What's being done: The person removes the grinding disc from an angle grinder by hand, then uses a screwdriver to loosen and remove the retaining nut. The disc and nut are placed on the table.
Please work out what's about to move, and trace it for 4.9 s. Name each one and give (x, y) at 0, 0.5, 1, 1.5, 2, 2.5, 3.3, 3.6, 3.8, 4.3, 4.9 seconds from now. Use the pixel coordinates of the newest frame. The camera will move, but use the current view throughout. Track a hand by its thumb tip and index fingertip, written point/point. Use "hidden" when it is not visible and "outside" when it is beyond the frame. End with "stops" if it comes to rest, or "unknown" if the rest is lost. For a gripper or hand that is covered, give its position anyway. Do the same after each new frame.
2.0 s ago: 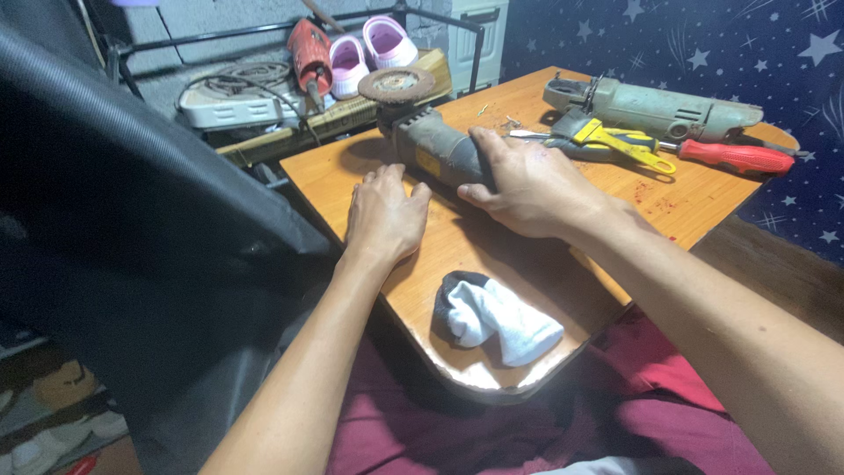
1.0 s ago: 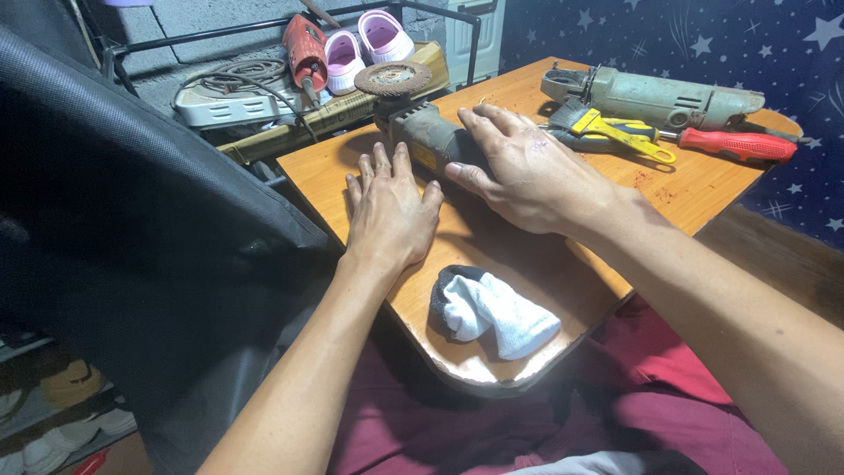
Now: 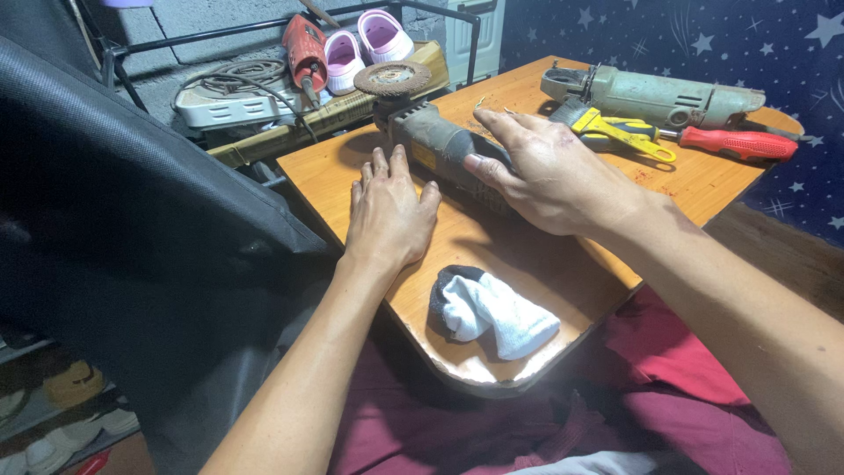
yellow-handled paintbrush: (612, 132) (612, 132) (612, 132) (612, 132) (612, 132) (600, 127) (555, 164) stops
red-handled screwdriver: (719, 141) (719, 141) (719, 141) (719, 141) (719, 141) (719, 141) (719, 141) (719, 141) (719, 141) (782, 150) hidden
left hand: (434, 184)/(390, 143) (403, 193)/(411, 201) (398, 200)/(412, 195) (407, 179)/(423, 200) (416, 174)/(405, 121) (420, 181)/(407, 124) (423, 184)/(409, 125) (432, 186)/(387, 132) stops
right hand: (470, 162)/(479, 106) (470, 164)/(478, 113) (480, 150)/(491, 108) (530, 111)/(530, 100) (607, 128)/(610, 114) (632, 144)/(621, 118) (580, 175)/(567, 152) (576, 149)/(587, 108) (621, 133)/(637, 110) (680, 157)/(692, 147) (684, 180)/(721, 150)

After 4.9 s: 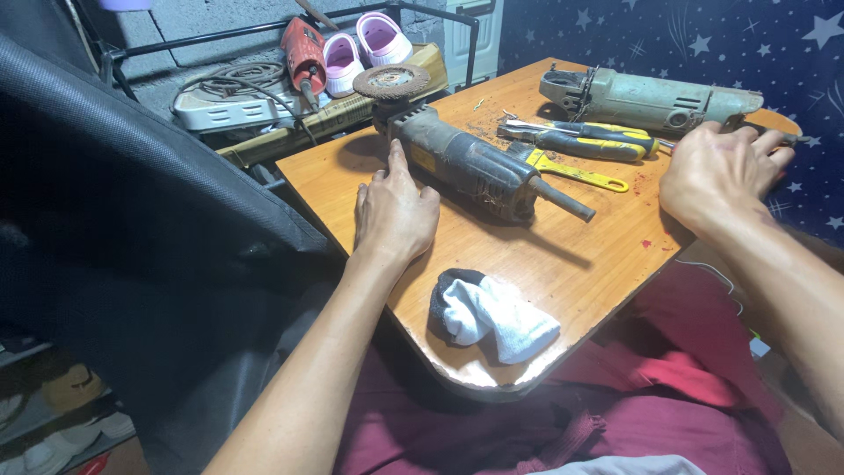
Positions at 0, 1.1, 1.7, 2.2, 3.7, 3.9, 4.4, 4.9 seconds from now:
dark grey angle grinder with yellow label: (458, 160) (458, 160) (449, 155) (463, 161) (475, 214) (477, 215) (485, 226) (489, 234)
round brown grinding disc: (392, 82) (392, 82) (392, 82) (400, 82) (420, 105) (422, 106) (427, 112) (437, 116)
left hand: (429, 190)/(385, 139) (423, 194)/(386, 147) (424, 189)/(387, 142) (395, 143)/(388, 145) (364, 142)/(404, 135) (366, 144)/(404, 136) (371, 149)/(406, 143) (381, 155)/(405, 146)
right hand: (683, 182)/(719, 152) (540, 131)/(555, 115) (436, 189)/(490, 158) (455, 192)/(492, 182) (459, 231)/(490, 221) (453, 219)/(486, 232) (442, 195)/(464, 220) (441, 195)/(473, 228)

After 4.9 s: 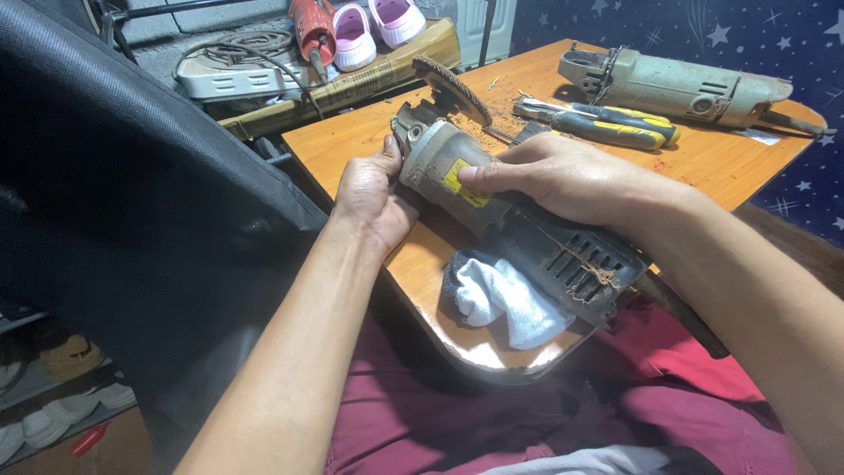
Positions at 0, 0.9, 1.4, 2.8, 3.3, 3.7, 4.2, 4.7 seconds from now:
left hand: (390, 132)/(416, 123) (395, 139)/(418, 129) (389, 120)/(429, 113) (378, 114)/(434, 114) stops
right hand: (455, 173)/(486, 210) (465, 168)/(489, 208) (467, 166)/(489, 207) (503, 83)/(479, 156) (501, 79)/(447, 100) (499, 95)/(467, 97) (499, 99)/(487, 96) (499, 98)/(486, 108)

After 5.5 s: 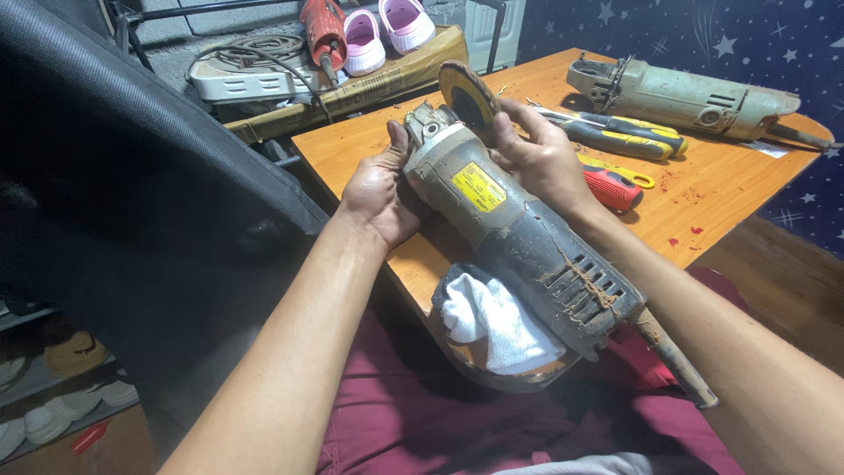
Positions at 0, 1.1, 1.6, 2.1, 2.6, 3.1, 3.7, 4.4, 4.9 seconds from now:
round brown grinding disc: (471, 102) (470, 104) (471, 102) (472, 104) (471, 102) (471, 103) (483, 96) (492, 129) (492, 147)
left hand: (389, 120)/(437, 122) (388, 119)/(436, 124) (388, 119)/(436, 120) (390, 120)/(438, 123) (389, 120)/(437, 122) (390, 120)/(438, 123) (390, 121)/(443, 124) (409, 104)/(442, 114) (405, 106)/(440, 119)
right hand: (499, 115)/(487, 103) (508, 106)/(484, 101) (492, 146)/(495, 104) (511, 113)/(492, 102) (497, 106)/(481, 108) (509, 104)/(484, 124) (503, 106)/(478, 124) (487, 142)/(498, 115) (490, 170)/(499, 131)

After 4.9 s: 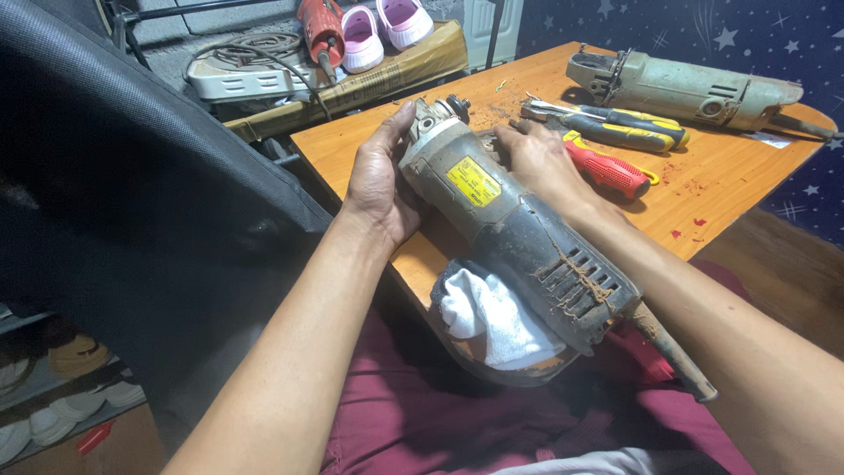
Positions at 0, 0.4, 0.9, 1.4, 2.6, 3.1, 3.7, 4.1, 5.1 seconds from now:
dark grey angle grinder with yellow label: (505, 218) (500, 210) (491, 205) (487, 184) (453, 170) (451, 169) (451, 169) (453, 169) (461, 165)
left hand: (402, 101)/(438, 113) (391, 99)/(426, 105) (382, 96)/(415, 101) (378, 109)/(415, 105) (380, 128)/(393, 124) (382, 137)/(377, 142) (382, 137)/(378, 141) (382, 137)/(377, 142) (392, 141)/(375, 142)
right hand: (489, 165)/(498, 125) (515, 141)/(513, 133) (459, 215)/(488, 185) (460, 212)/(481, 172) (508, 153)/(513, 154) (471, 164)/(487, 168) (517, 174)/(518, 173) (530, 245)/(508, 198) (594, 171)/(585, 163)

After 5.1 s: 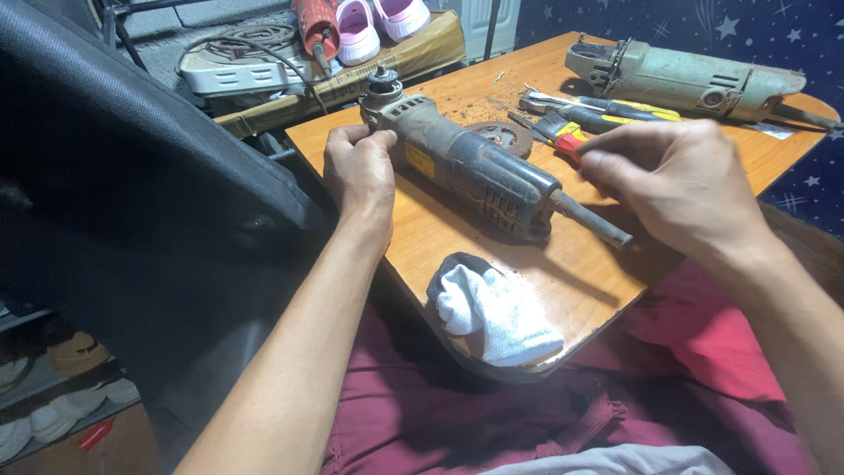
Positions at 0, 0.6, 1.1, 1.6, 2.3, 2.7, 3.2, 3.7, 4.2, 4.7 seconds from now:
dark grey angle grinder with yellow label: (459, 158) (460, 157) (459, 157) (459, 156) (460, 156) (463, 154) (446, 147) (417, 152) (374, 171) (370, 184)
red-handled screwdriver: (570, 146) (570, 146) (566, 161) (580, 127) (514, 140) (520, 135) (507, 136) (464, 135) (514, 139) (509, 142)
left hand: (389, 134)/(372, 135) (390, 133)/(373, 133) (389, 133)/(371, 133) (390, 134)/(373, 133) (396, 127)/(382, 124) (412, 126)/(396, 105) (418, 88)/(432, 91) (425, 94)/(430, 95) (402, 139)/(406, 136) (406, 166)/(384, 122)
right hand: (594, 163)/(585, 155) (629, 112)/(620, 92) (570, 145)/(584, 137) (573, 117)/(583, 164) (481, 205)/(511, 140) (491, 192)/(518, 175) (472, 159)/(469, 161) (443, 139)/(441, 190) (502, 144)/(488, 157) (499, 147)/(486, 158)

